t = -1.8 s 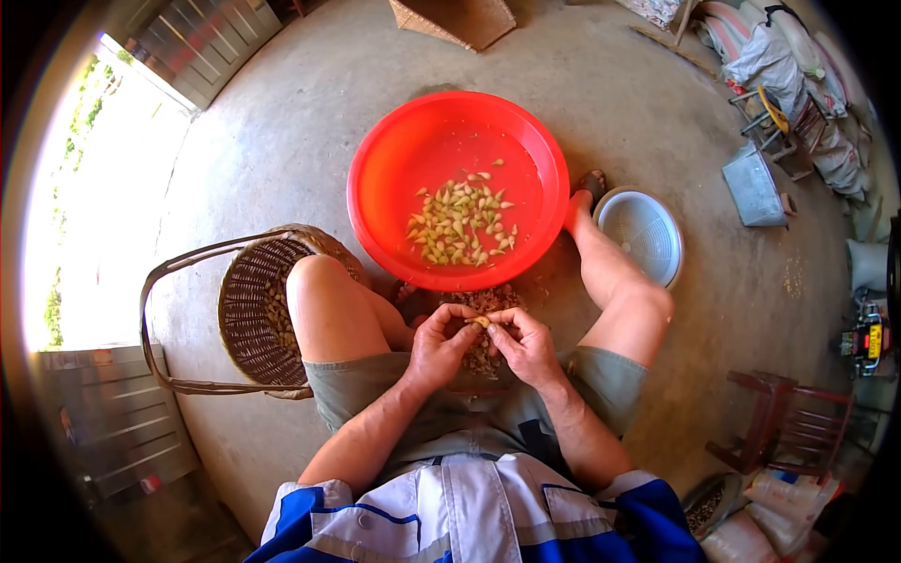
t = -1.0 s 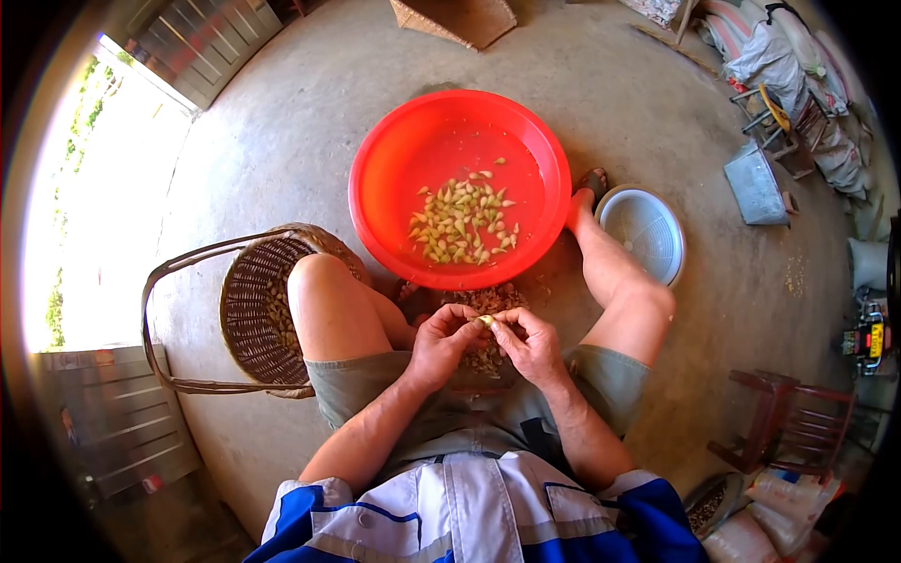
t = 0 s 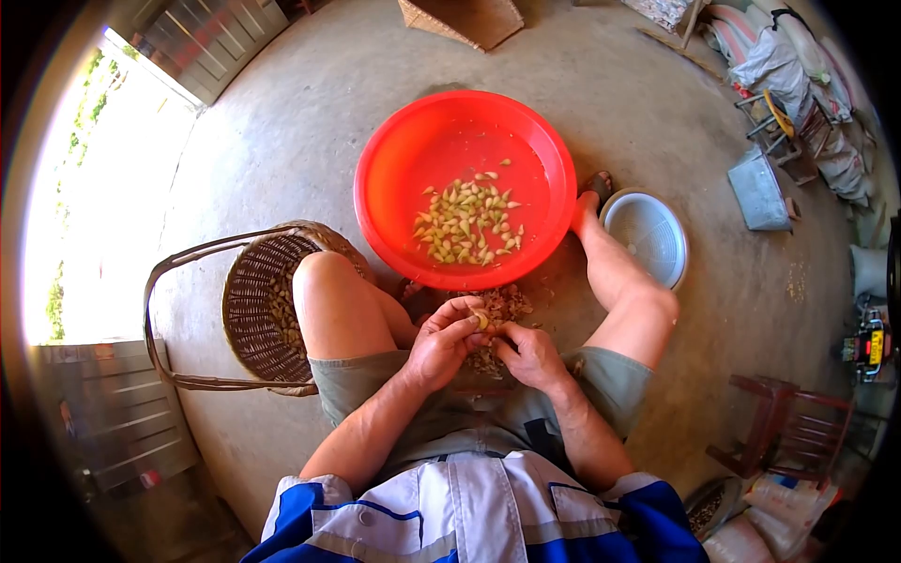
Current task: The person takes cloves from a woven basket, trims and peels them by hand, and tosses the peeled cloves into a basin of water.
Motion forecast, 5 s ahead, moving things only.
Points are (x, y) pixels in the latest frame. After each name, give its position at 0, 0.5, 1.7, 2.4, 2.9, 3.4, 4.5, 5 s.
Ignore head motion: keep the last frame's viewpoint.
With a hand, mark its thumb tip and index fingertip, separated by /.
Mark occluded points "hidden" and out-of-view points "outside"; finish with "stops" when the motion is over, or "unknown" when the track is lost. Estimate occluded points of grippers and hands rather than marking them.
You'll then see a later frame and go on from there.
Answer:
pale garlic clove: (480, 320) (499, 324) (470, 295) hidden hidden hidden hidden hidden
yellowish pointed garlic clove: hidden hidden hidden hidden hidden hidden (480, 310) (498, 325)
left hand: (471, 317)/(477, 303) (486, 326)/(493, 324) (474, 302)/(470, 294) (269, 264)/(264, 250) (338, 319)/(336, 317) (348, 298)/(345, 287) (472, 316)/(477, 304) (495, 333)/(495, 323)
right hand: (501, 343)/(497, 336) (508, 323)/(506, 320) (504, 329)/(509, 334) (477, 368)/(475, 361) (487, 371)/(479, 359) (466, 360)/(467, 351) (508, 321)/(502, 315) (509, 322)/(507, 317)

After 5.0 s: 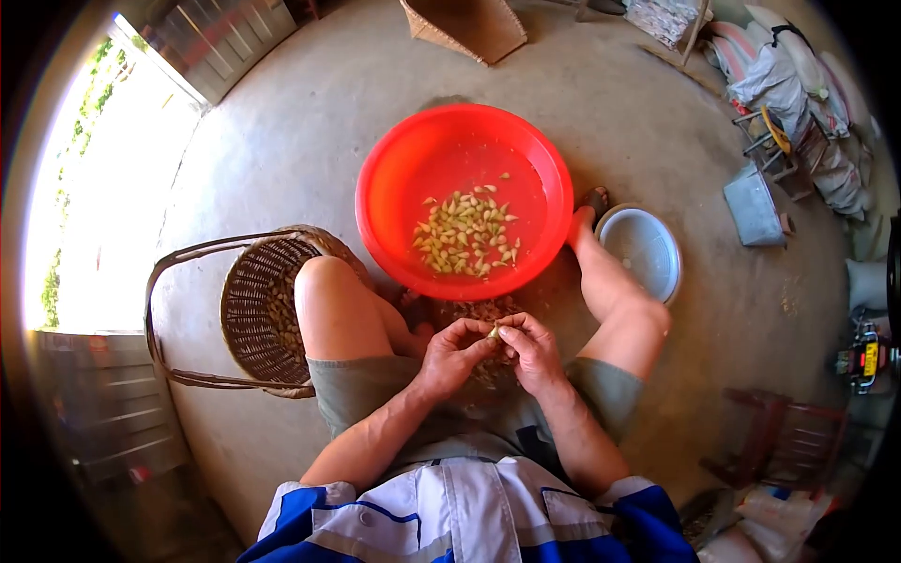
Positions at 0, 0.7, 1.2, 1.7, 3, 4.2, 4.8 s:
yellowish pointed garlic clove: (494, 332) (493, 328) (490, 326) (478, 313) (496, 329) stops
left hand: (491, 340)/(491, 330) (488, 334)/(490, 325) (488, 333)/(486, 320) (469, 320)/(474, 309) (492, 337)/(493, 326) stops

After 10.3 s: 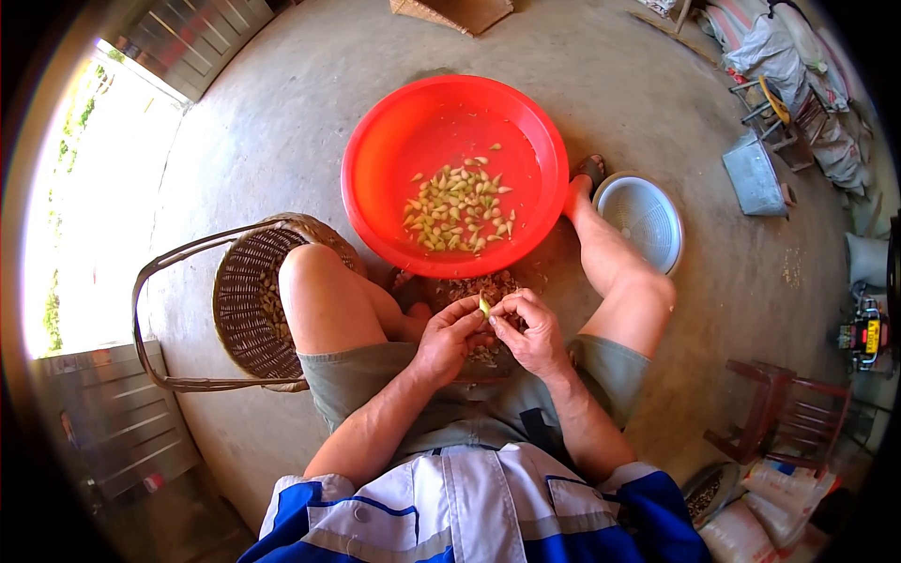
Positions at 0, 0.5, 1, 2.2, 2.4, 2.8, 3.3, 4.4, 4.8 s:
right hand: (497, 317)/(499, 310) (499, 317)/(503, 311) (513, 307)/(509, 307) (514, 331)/(509, 320) (589, 314)/(592, 301) (600, 374)/(600, 372) (548, 401)/(557, 399) (565, 417)/(571, 413) (654, 386)/(669, 356)

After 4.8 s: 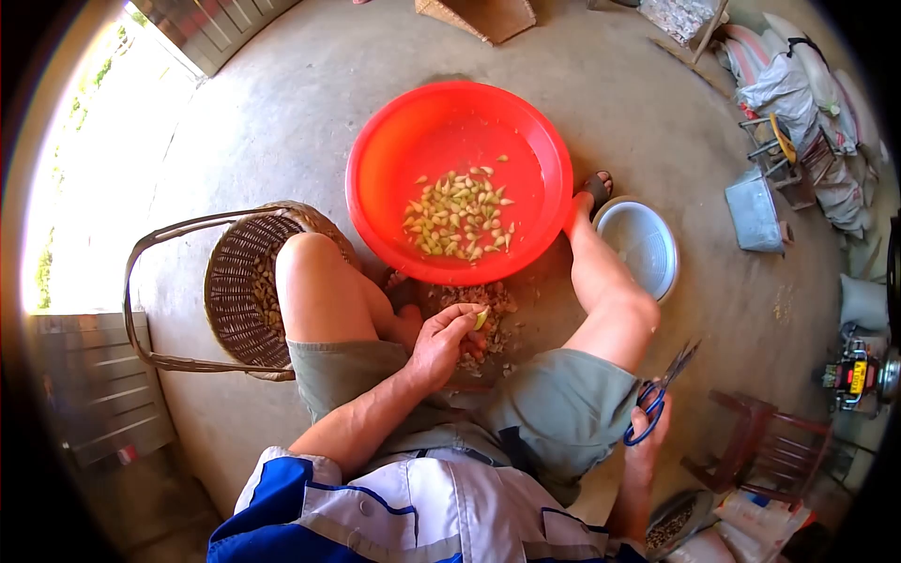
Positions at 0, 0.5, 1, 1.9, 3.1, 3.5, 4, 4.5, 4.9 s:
blue-handled scissors: (660, 388) (523, 364) (513, 368) (532, 378) hidden hidden hidden hidden hidden
left hand: (471, 316)/(481, 311) (459, 313)/(472, 312) (467, 317)/(479, 322) (472, 327)/(483, 323) (284, 248)/(286, 231) (247, 279)/(248, 269) (310, 309)/(310, 309) (316, 305)/(312, 305) (327, 300)/(321, 298)
right hand: (637, 410)/(654, 382) (515, 390)/(533, 357) (508, 396)/(527, 360) (528, 399)/(539, 375) (566, 410)/(563, 410) (564, 407)/(561, 408) (669, 372)/(664, 374) (461, 360)/(459, 353) (472, 348)/(473, 344)

